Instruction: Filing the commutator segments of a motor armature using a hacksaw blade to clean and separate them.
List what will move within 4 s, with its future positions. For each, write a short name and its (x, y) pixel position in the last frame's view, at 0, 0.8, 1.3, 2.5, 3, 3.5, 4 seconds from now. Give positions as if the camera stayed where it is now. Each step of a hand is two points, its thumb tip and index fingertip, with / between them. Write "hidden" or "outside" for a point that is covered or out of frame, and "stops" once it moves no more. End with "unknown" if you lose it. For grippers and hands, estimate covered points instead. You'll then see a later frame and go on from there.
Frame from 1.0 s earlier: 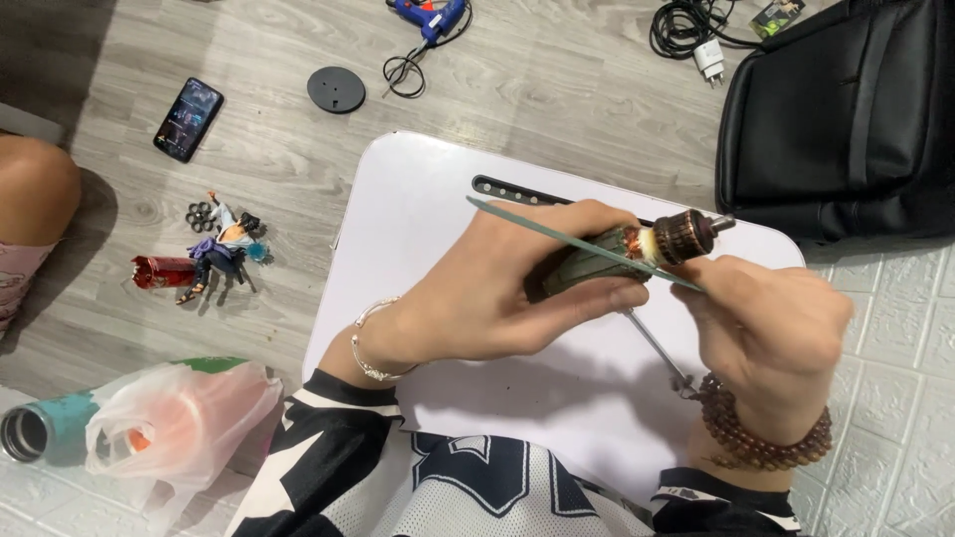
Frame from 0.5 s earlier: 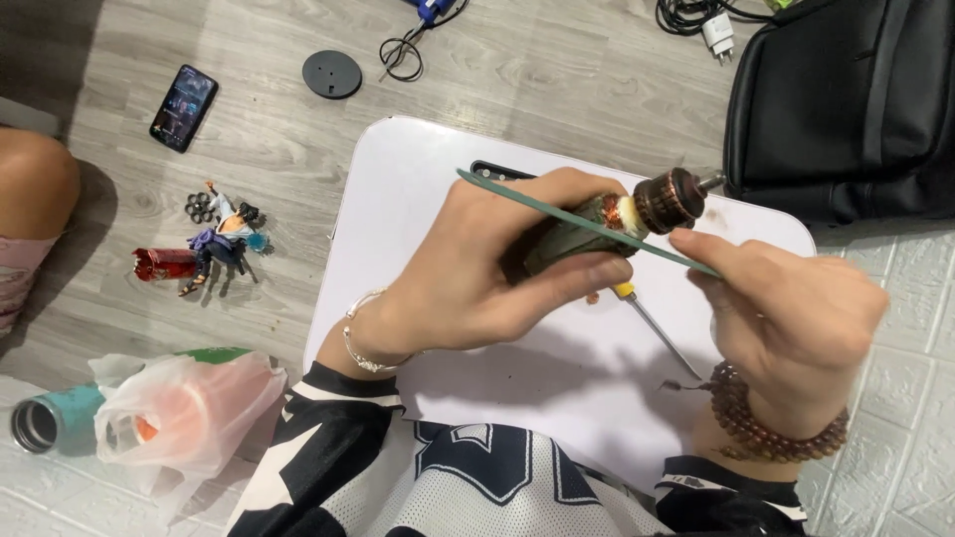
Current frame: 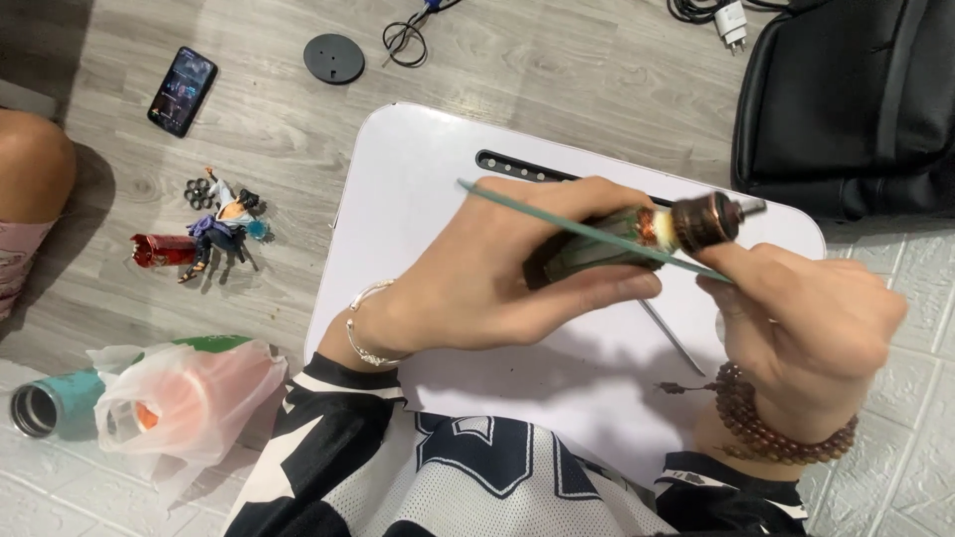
motor armature with copper commutator: (639, 237) (611, 227) (622, 230) (611, 199) (631, 224) (630, 220) (608, 205)
green hacksaw blade: (594, 233) (564, 216) (554, 229) (578, 205) (579, 217) (578, 207) (580, 205)
left hand: (645, 298)/(658, 223) (627, 280)/(641, 211) (628, 288)/(643, 217) (622, 249)/(636, 186) (635, 275)/(653, 215) (639, 273)/(656, 207) (617, 258)/(637, 193)
right hand: (689, 267)/(703, 251) (670, 271)/(675, 238) (665, 268)/(682, 241) (688, 261)/(686, 209) (680, 259)/(691, 231) (680, 255)/(687, 224) (683, 261)/(687, 214)

